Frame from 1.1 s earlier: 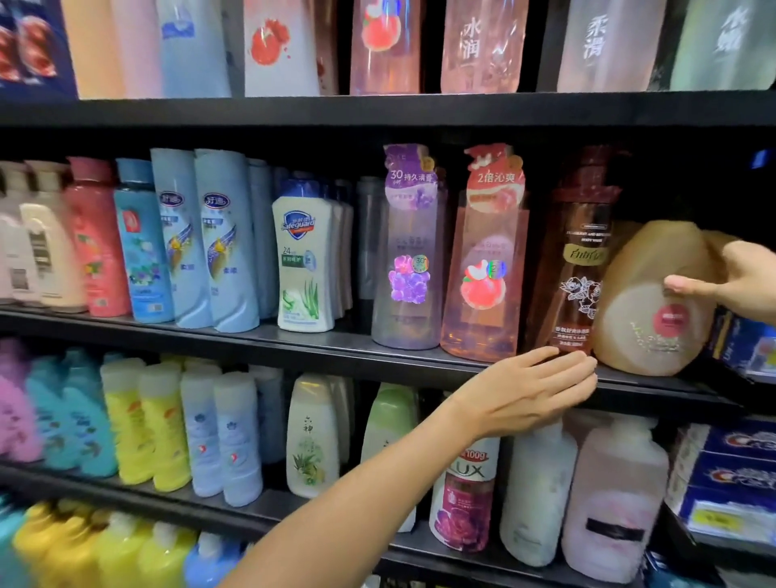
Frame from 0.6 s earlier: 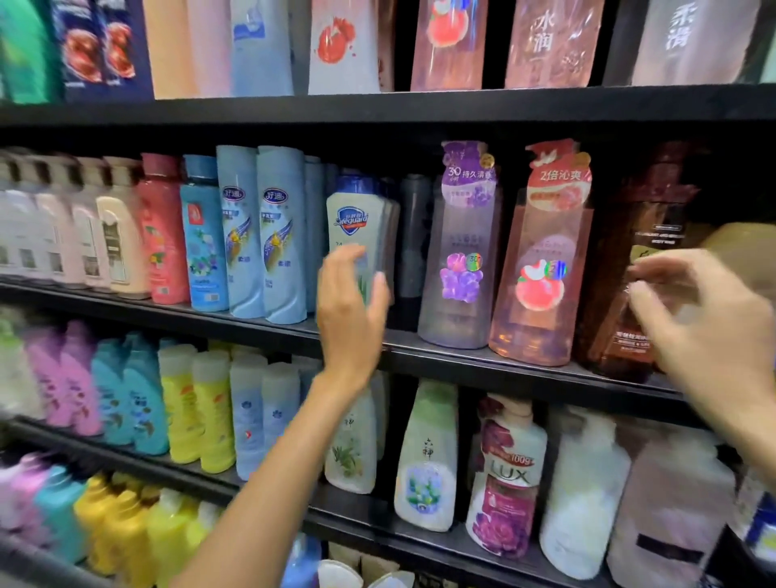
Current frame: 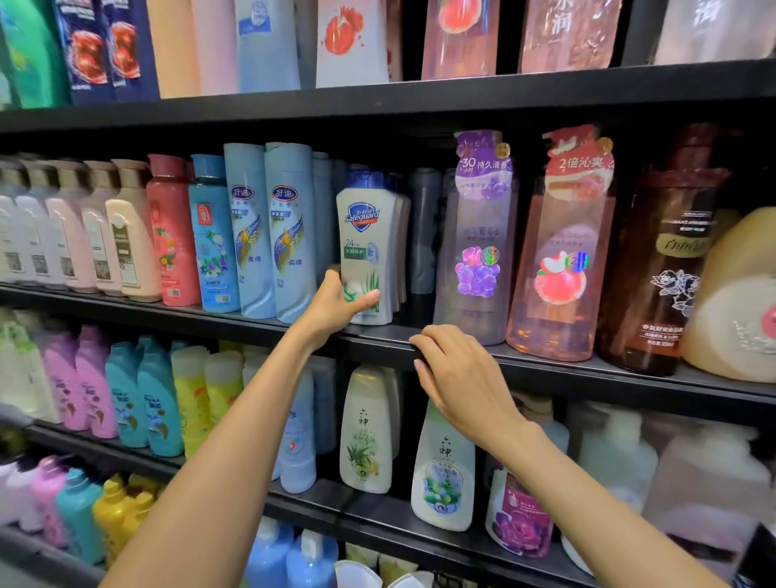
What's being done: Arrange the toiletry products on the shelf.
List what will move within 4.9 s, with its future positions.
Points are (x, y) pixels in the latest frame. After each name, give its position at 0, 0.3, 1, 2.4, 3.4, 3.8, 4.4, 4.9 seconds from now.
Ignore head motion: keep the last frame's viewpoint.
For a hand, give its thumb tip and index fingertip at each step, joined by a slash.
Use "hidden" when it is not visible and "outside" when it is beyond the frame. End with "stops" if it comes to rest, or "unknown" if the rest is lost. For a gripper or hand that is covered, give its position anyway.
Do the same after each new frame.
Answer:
white Liushen bottle with green cap: (444, 467) (444, 467) (444, 467) (442, 452) stops
left hand: (376, 292)/(352, 282) (373, 294)/(354, 283) (344, 313)/(333, 297) (363, 478)/(361, 457) (367, 481)/(364, 460) (374, 480)/(370, 460) (366, 480)/(361, 463) (458, 505)/(443, 480)
right hand: (423, 360)/(421, 345) (423, 357)/(423, 352) (468, 454)/(473, 429) (436, 494)/(454, 484) (440, 494)/(460, 489) (440, 496)/(462, 492) (442, 497)/(464, 490) (596, 556)/(628, 541)

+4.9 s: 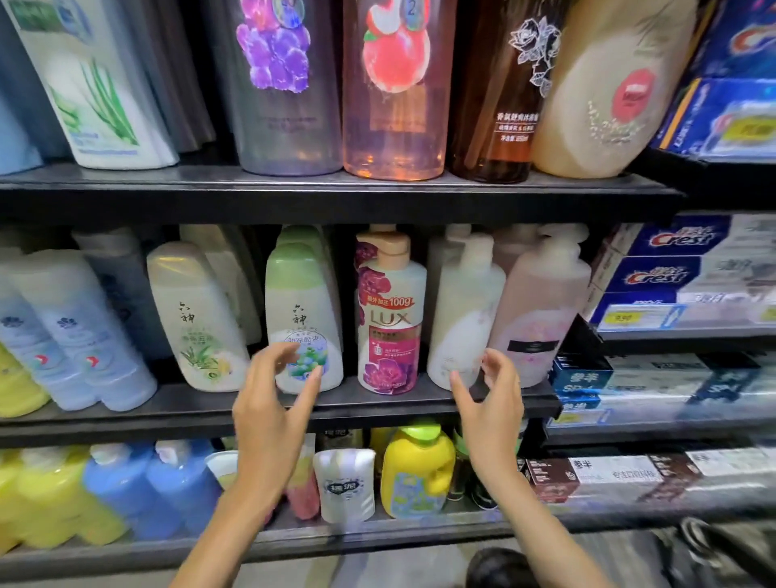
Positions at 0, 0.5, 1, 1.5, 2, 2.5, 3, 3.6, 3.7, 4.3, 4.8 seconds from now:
left hand: (314, 371)/(295, 349) (405, 357)/(363, 328) (399, 350)/(373, 349) (460, 371)/(426, 335) (483, 354)/(440, 341) (479, 354)/(446, 346) (478, 354)/(430, 326) (474, 352)/(446, 347) (474, 352)/(448, 348) (472, 353)/(443, 346) (466, 352)/(436, 337)
right hand: (452, 376)/(479, 356) (437, 353)/(489, 337) (442, 357)/(485, 338) (508, 363)/(556, 339) (500, 357)/(561, 334) (487, 356)/(561, 334) (499, 355)/(562, 331) (501, 351)/(563, 327) (501, 351)/(562, 327) (502, 351)/(561, 327) (489, 355)/(550, 331)

